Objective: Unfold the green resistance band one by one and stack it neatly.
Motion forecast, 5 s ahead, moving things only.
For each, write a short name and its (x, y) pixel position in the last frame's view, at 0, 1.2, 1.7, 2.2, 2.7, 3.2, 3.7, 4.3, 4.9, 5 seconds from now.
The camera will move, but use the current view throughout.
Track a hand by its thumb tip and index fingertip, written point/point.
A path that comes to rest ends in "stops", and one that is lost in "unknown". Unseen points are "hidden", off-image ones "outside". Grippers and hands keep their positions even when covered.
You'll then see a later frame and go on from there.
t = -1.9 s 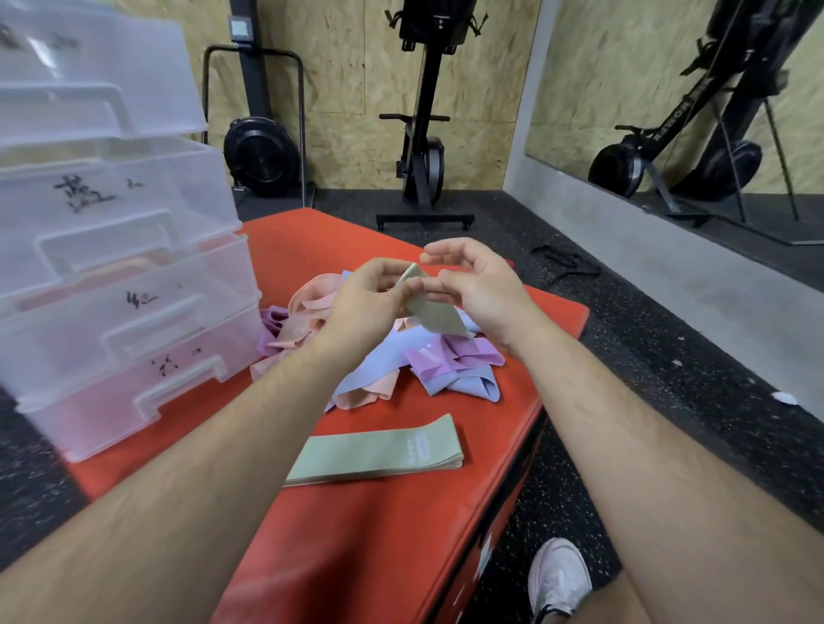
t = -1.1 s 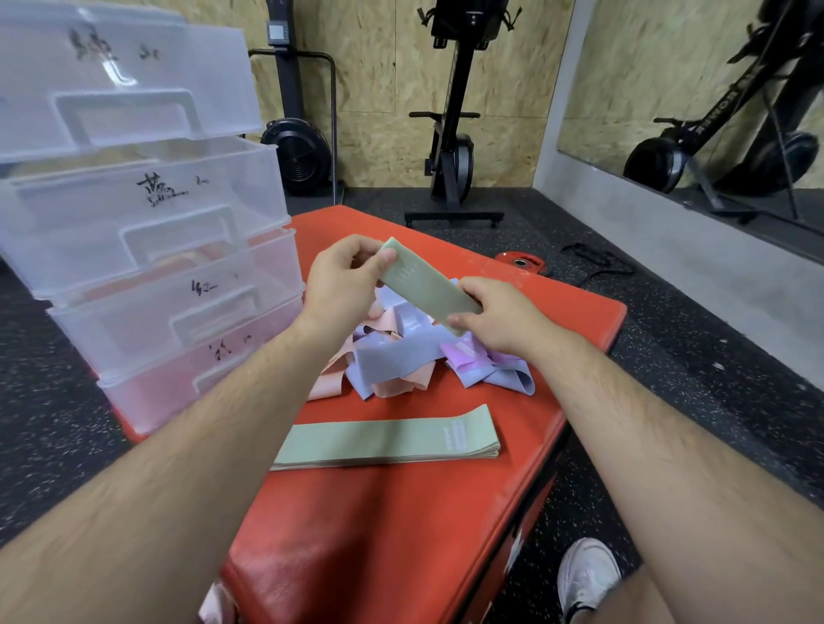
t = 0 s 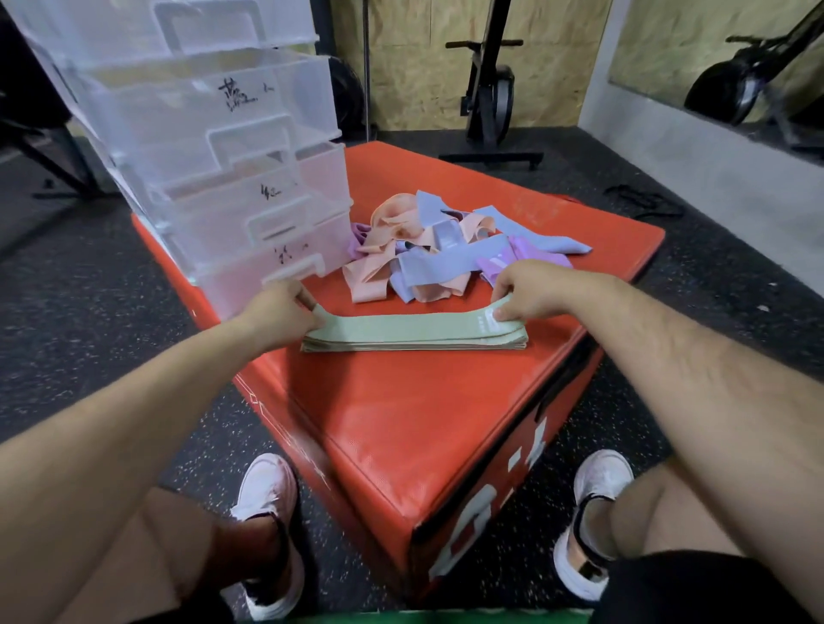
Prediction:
stack of green resistance bands: (412, 342) (430, 332) (433, 332) (455, 328) (434, 328) (429, 333) (425, 325) (420, 334) (430, 340) (428, 338)
left hand: (317, 321)/(314, 313) (443, 350)/(455, 318) (441, 348)/(453, 322) (439, 349)/(449, 320) (388, 351)/(390, 320) (390, 350)/(386, 289) (394, 320)/(387, 315) (402, 355)/(413, 307) (403, 347)/(422, 307) (401, 343)/(421, 305)
right hand: (495, 316)/(496, 315) (509, 314)/(528, 312) (505, 332)/(512, 321) (545, 304)/(551, 296) (457, 285)/(464, 277) (380, 299)/(397, 311) (447, 311)/(463, 307) (445, 334)/(446, 312) (458, 344)/(443, 311) (456, 340)/(439, 307)

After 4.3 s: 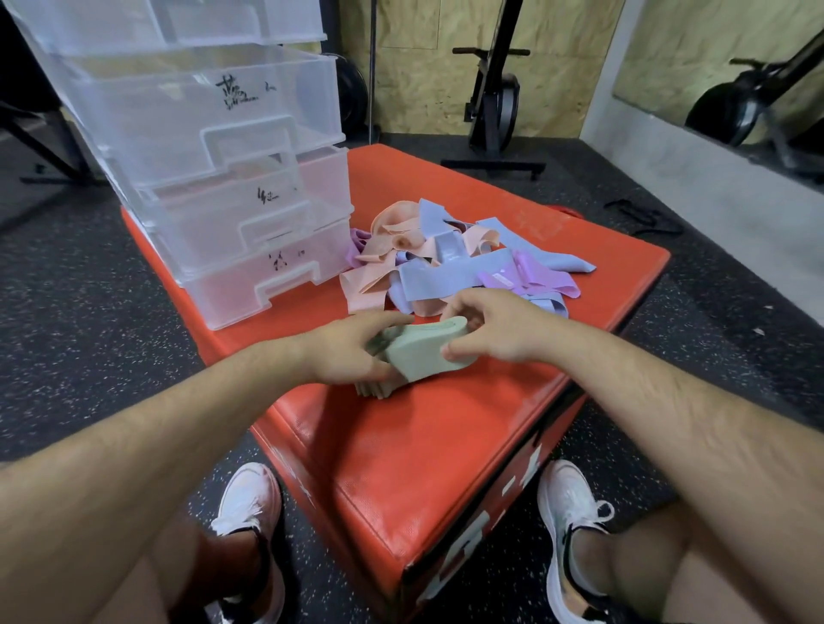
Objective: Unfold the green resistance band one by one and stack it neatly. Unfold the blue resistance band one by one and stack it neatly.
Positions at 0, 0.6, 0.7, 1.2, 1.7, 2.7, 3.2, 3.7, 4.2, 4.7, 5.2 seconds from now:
stack of green resistance bands: (418, 351) (430, 357) (427, 355) (359, 320) (301, 314) (277, 320) (253, 324) stops
green resistance band: hidden hidden hidden hidden hidden hidden (486, 247) (486, 247) (486, 247) (486, 247) (486, 175)
pink resistance band: hidden hidden hidden hidden hidden (351, 283) (486, 229) (477, 249) (480, 233) stops
left hand: (400, 376)/(412, 323) (401, 367)/(422, 325) (399, 363)/(421, 322) (324, 318)/(322, 289) (254, 318)/(260, 302) (335, 299)/(332, 283) (434, 284)/(431, 242) (411, 257)/(412, 251) (470, 294)/(474, 281) (453, 267)/(455, 250) (436, 219)/(440, 193)
right hand: (446, 355)/(447, 331) (458, 365)/(444, 329) (457, 361)/(440, 325) (384, 304)/(395, 275) (305, 296)/(296, 290) (368, 294)/(363, 284) (521, 225)/(515, 223) (502, 246)/(507, 224) (489, 281)/(483, 279) (487, 265)/(485, 265) (520, 150)/(513, 162)

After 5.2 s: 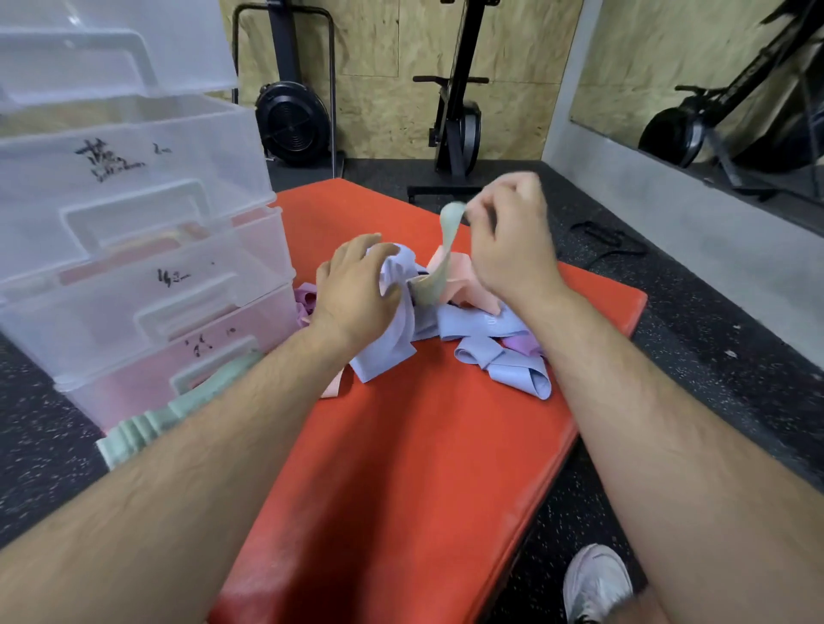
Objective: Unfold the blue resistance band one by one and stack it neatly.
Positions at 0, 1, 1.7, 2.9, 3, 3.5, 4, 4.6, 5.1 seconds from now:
stack of green resistance bands: (180, 409) (180, 409) (180, 409) (234, 399) (238, 397) (236, 389) (231, 388) (193, 368) (196, 386)
green resistance band: (442, 255) (361, 365) (216, 344) (233, 366) (243, 371) (217, 375) (202, 375) (118, 341) (156, 347)
left hand: (392, 283)/(396, 252) (368, 271)/(391, 286) (176, 405)/(171, 399) (178, 427)/(189, 421) (175, 432)/(185, 422) (180, 425)/(185, 419) (176, 430)/(183, 417) (195, 415)/(133, 374) (194, 437)/(158, 362)
right hand: (482, 209)/(475, 220) (371, 254)/(385, 222) (344, 245)/(349, 246) (324, 313)/(306, 313) (324, 338)/(318, 338) (242, 409)/(262, 361) (242, 385)/(247, 363) (200, 343)/(195, 360) (226, 356)/(216, 310)

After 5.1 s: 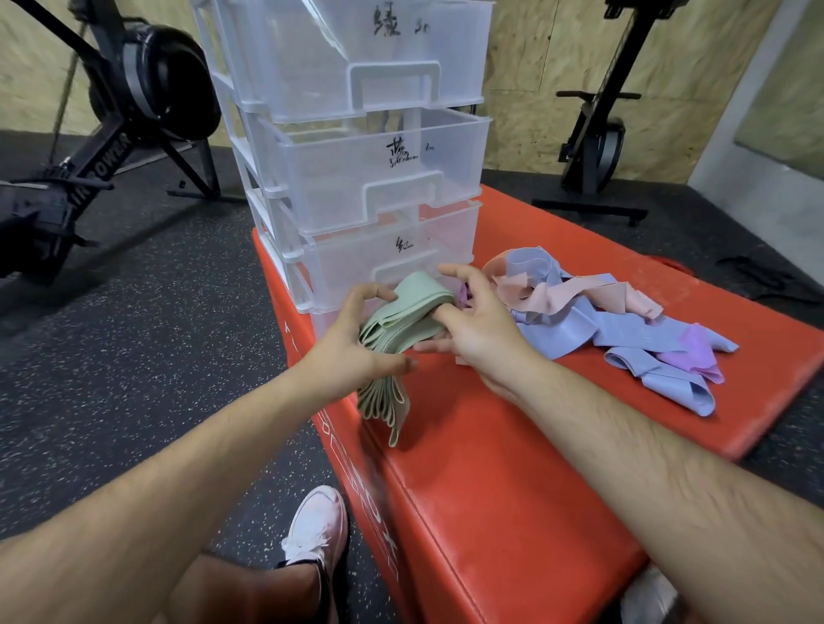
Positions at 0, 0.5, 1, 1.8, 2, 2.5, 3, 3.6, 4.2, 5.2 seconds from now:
stack of green resistance bands: (397, 332) (408, 329) (395, 352) (409, 347) (363, 352) (376, 350) stops
green resistance band: (420, 288) (420, 312) hidden hidden hidden hidden hidden hidden hidden hidden
blue resistance band: (561, 335) (561, 335) (561, 335) (561, 335) (561, 335) (561, 335) (635, 329) (646, 327) (596, 424) (558, 424)
left hand: (410, 365)/(393, 304) (385, 367)/(402, 323) (374, 389)/(377, 357) (407, 381)/(395, 349) (445, 370)/(430, 342) (575, 347)/(573, 317) (591, 308)/(590, 298) (573, 257)/(558, 271) (473, 356)/(461, 363) (438, 390)/(449, 388)
right hand: (437, 310)/(434, 273) (431, 335)/(421, 300) (440, 354)/(414, 325) (428, 369)/(414, 329) (458, 366)/(448, 327) (597, 358)/(582, 333) (611, 314)/(592, 313) (573, 323)/(582, 322) (643, 422)/(645, 413) (674, 415)/(663, 410)

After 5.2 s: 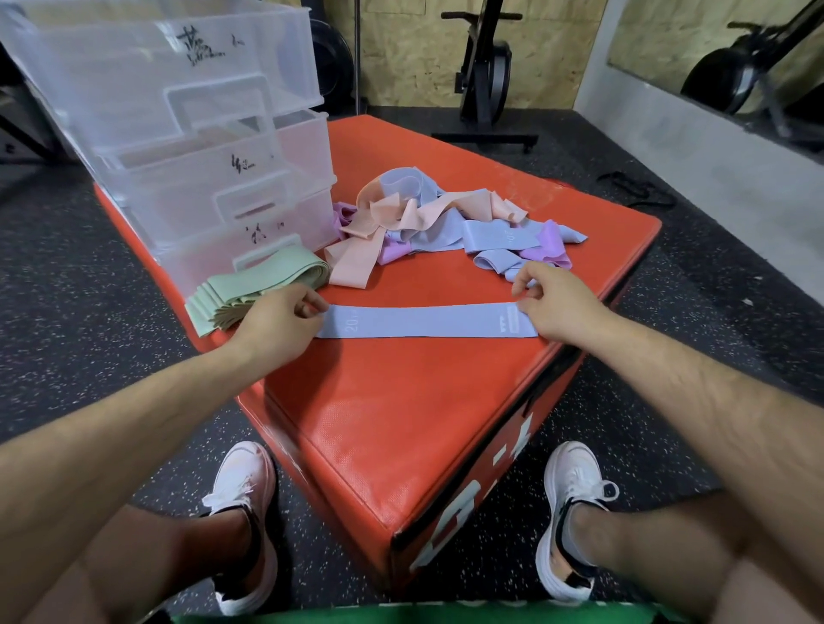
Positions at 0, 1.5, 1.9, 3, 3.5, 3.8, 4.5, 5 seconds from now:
blue resistance band: (500, 235) (478, 195) (430, 174) (426, 218) (415, 200) (435, 241) (431, 318) (438, 319)
left hand: (315, 315)/(326, 310) (462, 191)/(473, 183) (382, 158)/(395, 146) (415, 156)/(404, 158) (367, 150)/(356, 164) (327, 191)/(321, 197) (334, 314)/(332, 296) (375, 335)/(384, 311)
right hand: (527, 298)/(517, 296) (499, 224)/(489, 175) (425, 209)/(452, 216) (414, 190)/(410, 170) (426, 217)/(426, 203) (498, 254)/(504, 251) (505, 301)/(502, 302) (511, 338)/(494, 309)

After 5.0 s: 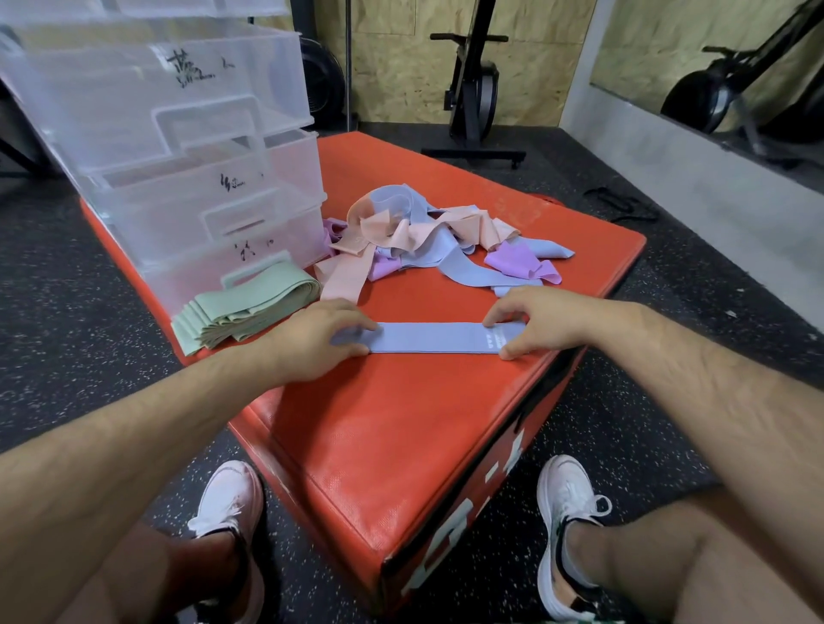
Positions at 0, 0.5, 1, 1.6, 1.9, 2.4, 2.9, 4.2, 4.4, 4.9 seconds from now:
blue resistance band: (469, 272) (469, 272) (462, 266) (459, 246) (428, 268) (405, 255) (429, 280) (441, 337) (427, 337) (427, 337)
left hand: (366, 352)/(374, 328) (404, 306)/(407, 287) (440, 264)/(440, 249) (430, 151)/(427, 187) (399, 212)/(406, 214) (343, 202)/(352, 205) (319, 237)/(321, 240) (406, 333)/(406, 313) (410, 303)/(414, 282) (431, 264)/(427, 254)
right hand: (502, 354)/(484, 325) (464, 286)/(456, 275) (467, 251)/(451, 247) (441, 183)/(438, 178) (451, 217)/(429, 191) (428, 272)/(432, 265) (498, 280)/(507, 284) (476, 335)/(466, 306) (457, 282)/(455, 263) (446, 261)/(443, 252)

